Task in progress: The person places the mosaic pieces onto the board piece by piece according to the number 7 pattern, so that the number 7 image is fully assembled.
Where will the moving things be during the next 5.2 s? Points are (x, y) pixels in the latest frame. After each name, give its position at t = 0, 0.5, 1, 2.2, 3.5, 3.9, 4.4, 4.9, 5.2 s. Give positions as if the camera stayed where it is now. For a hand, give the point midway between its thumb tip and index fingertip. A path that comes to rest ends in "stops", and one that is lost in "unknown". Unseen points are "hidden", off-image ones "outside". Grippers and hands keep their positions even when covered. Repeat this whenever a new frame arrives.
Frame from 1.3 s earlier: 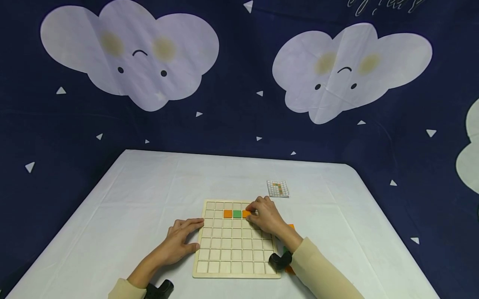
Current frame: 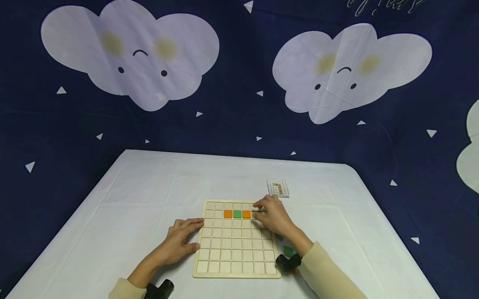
green square mosaic tile: (280, 237) (280, 237) (280, 237) (280, 237) (281, 234) (281, 233) (275, 228) (268, 224) (263, 222)
right hand: (253, 212) (260, 214) (267, 219) (278, 232) (284, 236) (283, 234) (278, 229) (271, 226) (267, 224)

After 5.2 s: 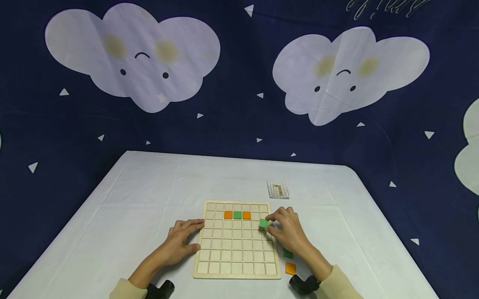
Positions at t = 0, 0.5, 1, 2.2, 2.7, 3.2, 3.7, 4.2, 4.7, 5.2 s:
green square mosaic tile: (263, 223) (258, 221) (252, 220) (248, 223) stops
right hand: (267, 225) (260, 222) (254, 222) (249, 224) (248, 224) (249, 224) (252, 221) (259, 220) (269, 221) (278, 223)

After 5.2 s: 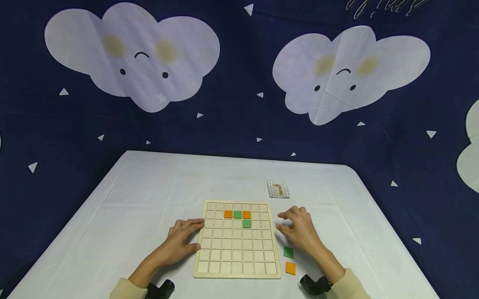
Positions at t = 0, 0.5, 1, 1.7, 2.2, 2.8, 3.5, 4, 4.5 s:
orange square mosaic tile: (295, 229) (295, 229) (295, 229) (295, 228) (295, 228) (295, 228) (288, 226) (280, 225) (273, 224)
right hand: (279, 223) (288, 226) (293, 228) (297, 230) (298, 230) (299, 229) (291, 228) (283, 227) (276, 226)

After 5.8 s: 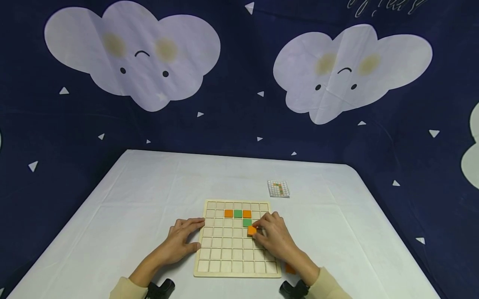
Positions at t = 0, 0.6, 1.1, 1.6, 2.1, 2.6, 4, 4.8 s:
right hand: (253, 232) (249, 232) (248, 232) (249, 233) (249, 232) (255, 228) (277, 237) (283, 246)

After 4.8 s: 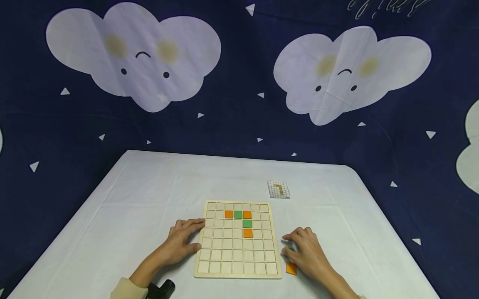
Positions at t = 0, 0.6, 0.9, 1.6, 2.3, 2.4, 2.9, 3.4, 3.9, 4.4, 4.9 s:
green square mosaic tile: (288, 250) (288, 250) (288, 250) (289, 252) (284, 248) (283, 246) (274, 241) (265, 239) (255, 241) (250, 244) (248, 243)
right hand: (283, 246) (288, 252) (289, 254) (290, 255) (286, 249) (284, 248) (276, 243) (266, 241) (256, 243) (251, 245) (249, 245)

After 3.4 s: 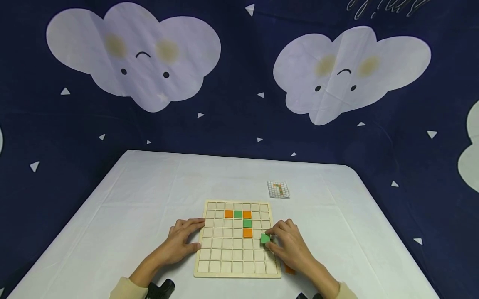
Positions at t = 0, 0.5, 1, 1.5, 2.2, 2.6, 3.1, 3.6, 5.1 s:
green square mosaic tile: (265, 239) (255, 241) (250, 243) stops
right hand: (266, 241) (256, 243) (251, 244) (249, 244) (248, 244) (248, 245) (250, 245) (257, 243) (279, 250)

